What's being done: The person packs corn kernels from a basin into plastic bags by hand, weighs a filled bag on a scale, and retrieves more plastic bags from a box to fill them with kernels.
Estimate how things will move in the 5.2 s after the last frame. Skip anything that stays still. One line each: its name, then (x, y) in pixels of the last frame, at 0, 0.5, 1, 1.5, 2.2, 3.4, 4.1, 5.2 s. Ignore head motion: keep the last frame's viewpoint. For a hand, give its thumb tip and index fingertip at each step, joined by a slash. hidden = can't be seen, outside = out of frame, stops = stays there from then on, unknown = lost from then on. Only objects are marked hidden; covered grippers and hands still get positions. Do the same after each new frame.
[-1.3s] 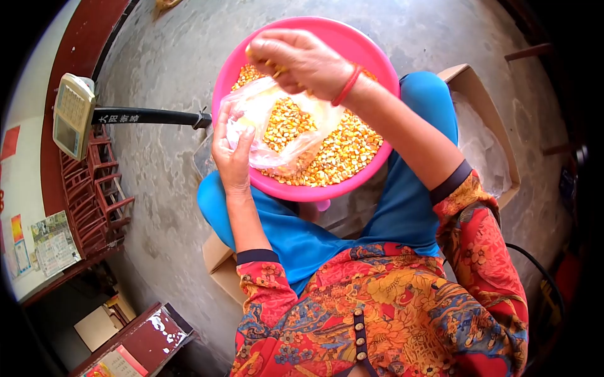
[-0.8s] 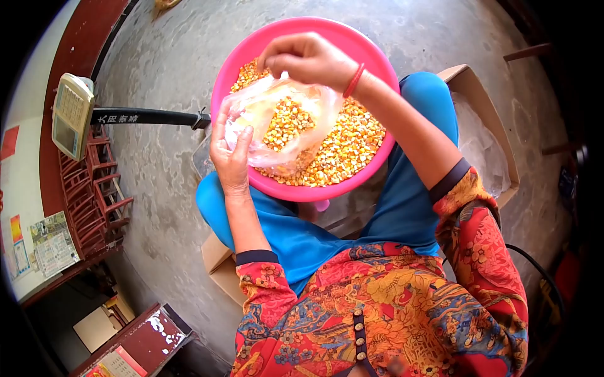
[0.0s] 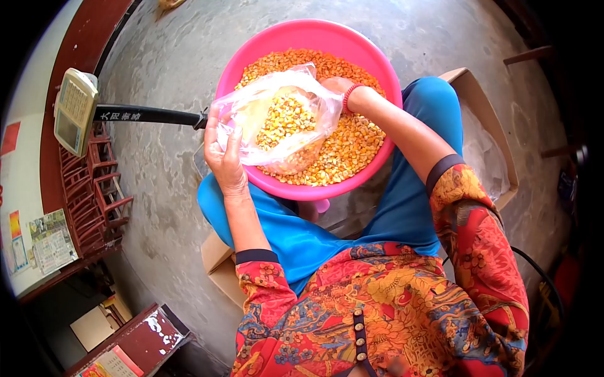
left hand: (239, 130)/(219, 106) (246, 127)/(226, 104) (259, 125)/(235, 98) (258, 126)/(234, 99) (252, 128)/(230, 103) (258, 129)/(236, 99) (244, 133)/(224, 104) (256, 132)/(236, 101)
right hand: (314, 108)/(313, 99) (311, 46)/(307, 54) (256, 97)/(256, 101) (300, 30)/(289, 34) (317, 100)/(320, 95) (297, 40)/(291, 42) (312, 102)/(314, 100) (274, 91)/(269, 88)

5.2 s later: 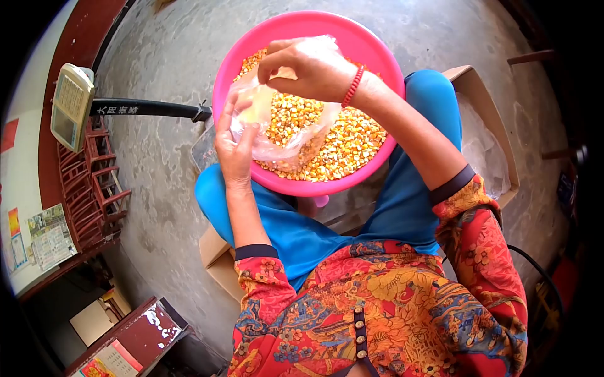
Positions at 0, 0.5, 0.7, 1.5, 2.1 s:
clear plastic bag of corn kernels: (287, 118) (295, 121) (292, 124) (307, 123) (256, 109)
left hand: (255, 126)/(235, 94) (241, 141)/(231, 118) (234, 147)/(230, 132) (245, 129)/(197, 80) (122, 118)/(117, 75)
right hand: (274, 84)/(269, 81) (320, 72)/(307, 56) (289, 75)/(281, 74) (299, 65)/(278, 61) (307, 52)/(285, 39)

